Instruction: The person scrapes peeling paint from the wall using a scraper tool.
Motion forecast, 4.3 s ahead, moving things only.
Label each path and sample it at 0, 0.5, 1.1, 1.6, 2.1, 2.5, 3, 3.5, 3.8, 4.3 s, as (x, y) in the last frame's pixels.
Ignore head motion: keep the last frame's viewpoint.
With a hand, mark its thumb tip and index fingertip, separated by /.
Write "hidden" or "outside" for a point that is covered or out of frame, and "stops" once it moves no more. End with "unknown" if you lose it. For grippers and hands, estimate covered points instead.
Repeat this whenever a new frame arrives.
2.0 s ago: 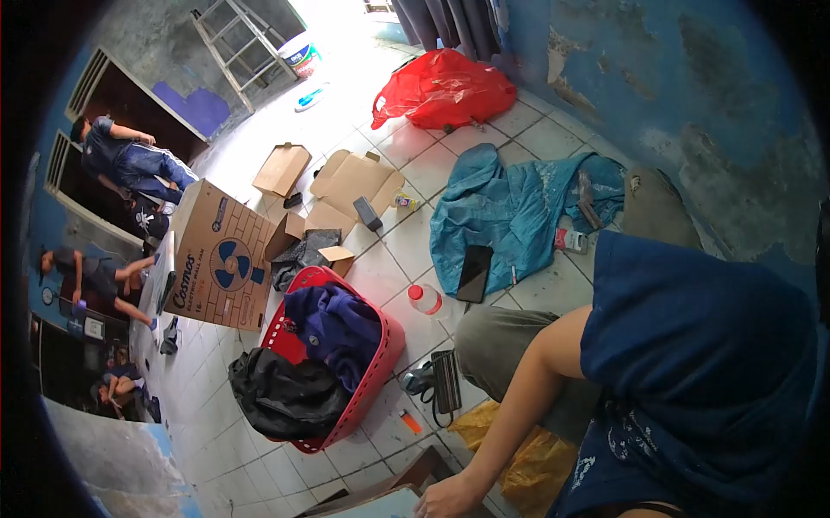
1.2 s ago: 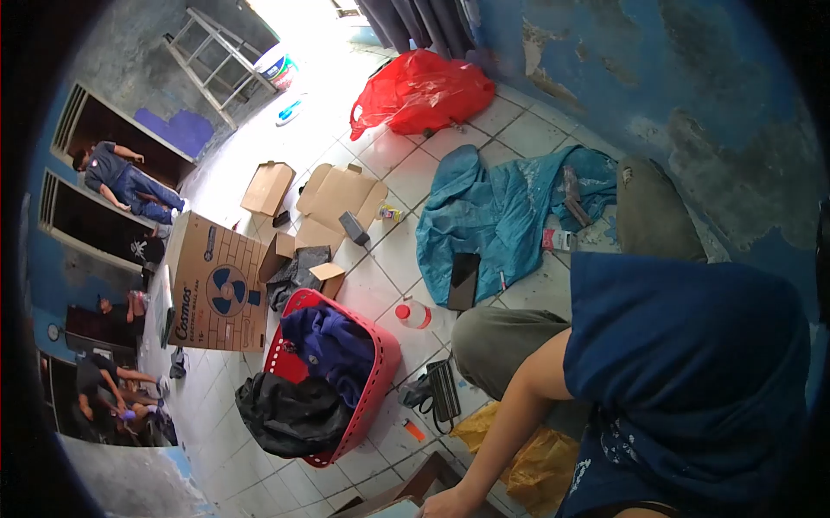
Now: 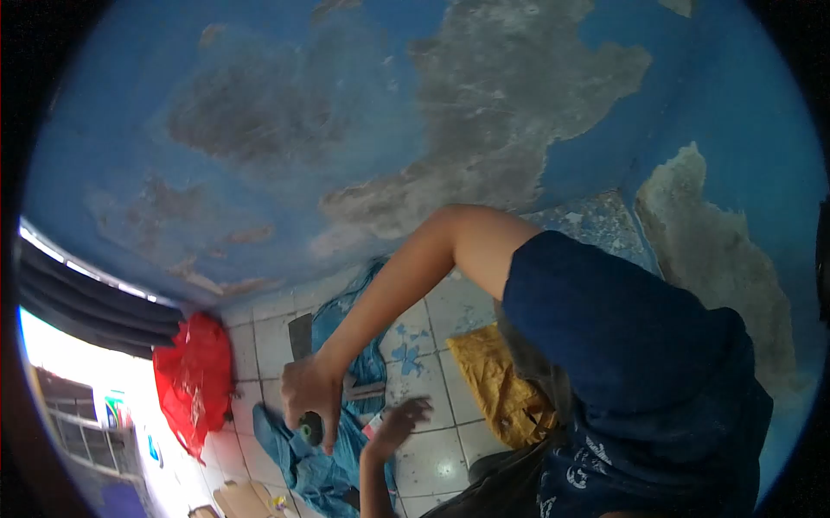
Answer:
paint scraper with green and black handle: (305, 372) (365, 268) (356, 260) (342, 269) (335, 274) (323, 278) (332, 265) (325, 271) (325, 266) (335, 266)
left hand: (413, 419)/(423, 406) (414, 421)/(405, 415) (433, 422)/(422, 415) (437, 418)/(427, 410) (438, 410)/(429, 401) (438, 407)/(429, 398) (435, 404)/(425, 396) stops
right hand: (328, 444)/(308, 415) (367, 333)/(367, 310) (353, 309)/(352, 295) (332, 306)/(329, 293) (323, 305)/(326, 293) (315, 300)/(326, 289) (321, 288)/(325, 281) (316, 288)/(320, 280) (315, 281)/(323, 273) (323, 288)/(325, 278)

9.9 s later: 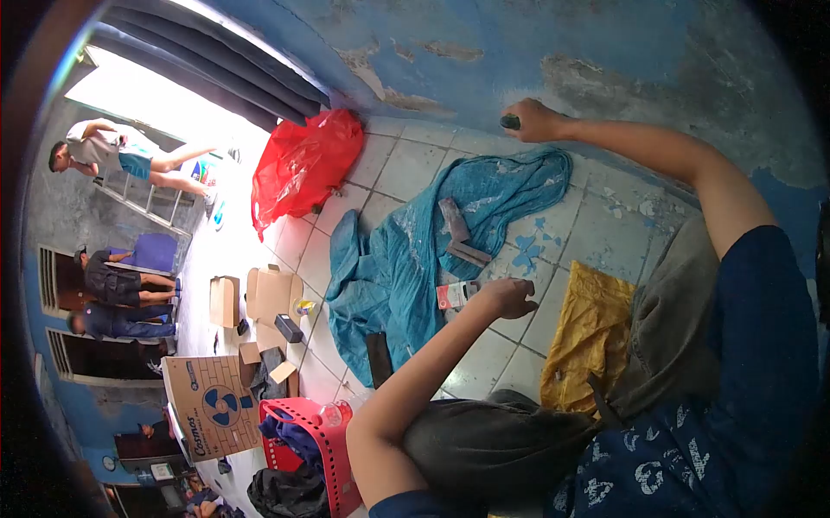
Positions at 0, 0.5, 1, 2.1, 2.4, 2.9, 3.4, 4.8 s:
paint scraper with green and black handle: (529, 122) (533, 122) (530, 119) (529, 116) (530, 119) (534, 119) (528, 120) (542, 190)
right hand: (508, 131)/(507, 121) (510, 133)/(509, 124) (509, 131)/(507, 121) (507, 125)/(507, 118) (507, 128)/(507, 119) (511, 127)/(511, 120) (505, 129)/(503, 118) (501, 223)/(534, 210)

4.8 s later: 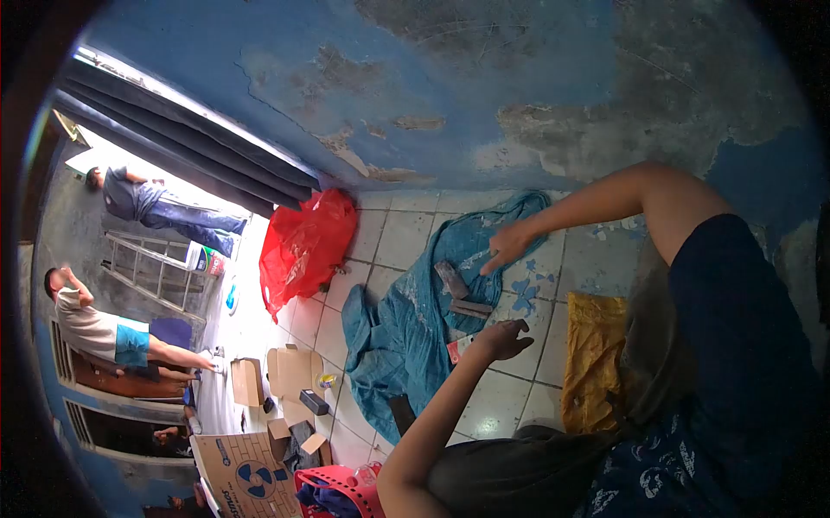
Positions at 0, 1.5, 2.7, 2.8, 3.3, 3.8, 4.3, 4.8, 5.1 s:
paint scraper with green and black handle: (519, 237) (550, 246) (513, 181) (513, 181) (496, 170) (496, 186) (497, 174) (484, 179) (496, 163)
right hand: (488, 276)/(517, 257) (554, 271)/(554, 257) (491, 216)/(509, 210) (488, 215)/(507, 209) (469, 182)/(492, 182) (465, 203)/(488, 201) (462, 194)/(486, 193) (458, 191)/(481, 190) (465, 177)/(486, 176)

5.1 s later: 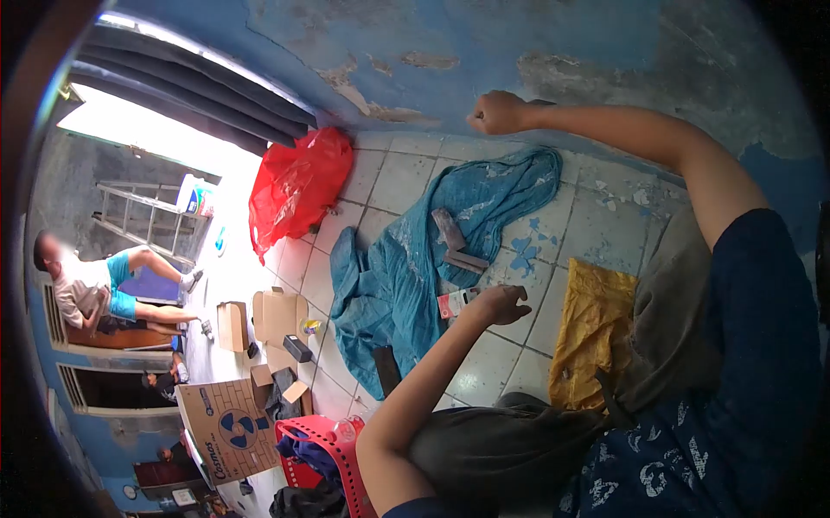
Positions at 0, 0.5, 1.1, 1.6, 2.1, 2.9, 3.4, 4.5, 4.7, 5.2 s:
paint scraper with green and black handle: (514, 110) (515, 123) (518, 122) (522, 119) (516, 117) (531, 125) (519, 132) (536, 131) (533, 125) (530, 107)
right hand: (477, 120)/(501, 123) (472, 141)/(497, 145) (478, 143)/(502, 145) (481, 139)/(504, 142) (473, 136)/(498, 141) (488, 160)/(498, 159) (482, 164)/(491, 161) (531, 189)/(532, 178) (531, 186)/(534, 176) (531, 160)/(531, 155)

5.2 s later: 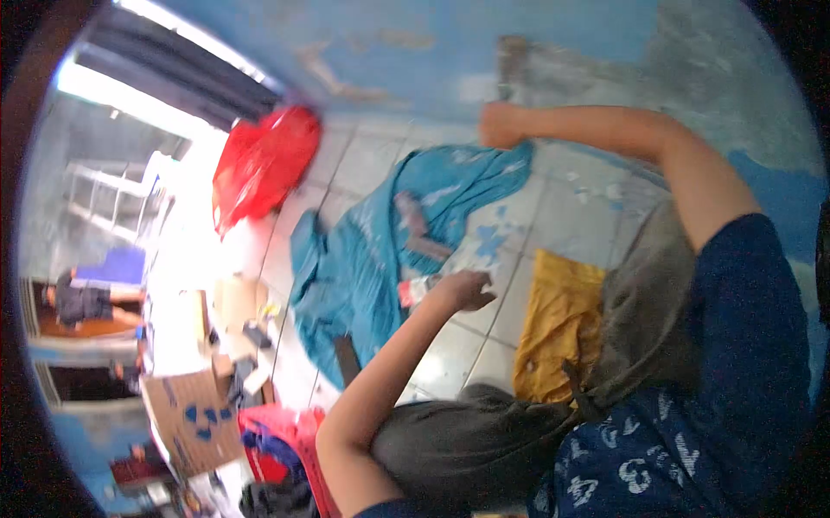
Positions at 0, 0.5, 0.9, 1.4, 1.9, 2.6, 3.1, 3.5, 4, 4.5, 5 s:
paint scraper with green and black handle: (504, 96) (507, 146) (509, 143) (505, 115) (503, 176) (499, 116) (546, 155) (559, 161) (561, 152) (544, 146) (516, 164)
left hand: (492, 300)/(484, 286) (488, 306)/(480, 292) (489, 305)/(480, 291) (489, 307)/(480, 292) (487, 309)/(482, 295) (488, 307)/(482, 293) (489, 301)/(481, 289) (487, 303)/(479, 292) (479, 316)/(472, 304) (486, 309)/(478, 295) (483, 309)/(476, 297)
right hand: (500, 150)/(501, 145) (514, 180)/(510, 177) (514, 176)/(512, 173) (508, 164)/(507, 158) (511, 207)/(509, 202) (503, 167)/(500, 161) (542, 205)/(542, 192) (541, 230)/(552, 206) (546, 212)/(557, 191) (547, 207)/(546, 179) (541, 222)/(535, 196)

